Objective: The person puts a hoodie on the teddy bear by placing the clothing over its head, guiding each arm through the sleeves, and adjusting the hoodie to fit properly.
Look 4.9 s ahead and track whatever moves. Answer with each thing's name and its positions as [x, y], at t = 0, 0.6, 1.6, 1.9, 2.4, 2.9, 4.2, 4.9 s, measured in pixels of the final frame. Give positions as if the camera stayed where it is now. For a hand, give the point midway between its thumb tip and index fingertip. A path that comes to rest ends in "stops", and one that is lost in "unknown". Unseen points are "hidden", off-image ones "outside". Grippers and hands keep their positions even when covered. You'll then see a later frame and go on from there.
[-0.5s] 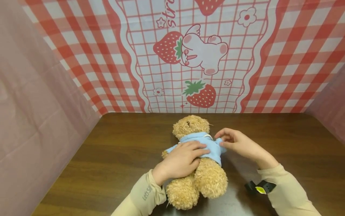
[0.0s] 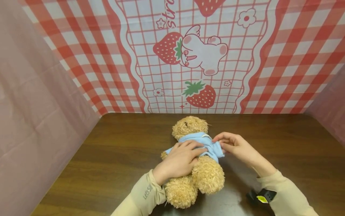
light blue toy hoodie: [198, 146] [195, 143] [195, 143] [196, 143] [196, 144] [199, 147] [203, 151] [202, 151]
left hand: [207, 152] [206, 148] [207, 152] [208, 152] [209, 154] [206, 151] [201, 158] [197, 156]

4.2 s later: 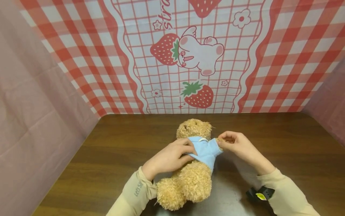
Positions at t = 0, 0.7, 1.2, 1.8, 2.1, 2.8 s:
tan teddy bear: [190, 163] [192, 163] [197, 164] [206, 164] [207, 165] [203, 161]
left hand: [199, 158] [195, 156] [193, 151] [190, 150] [191, 151] [185, 142]

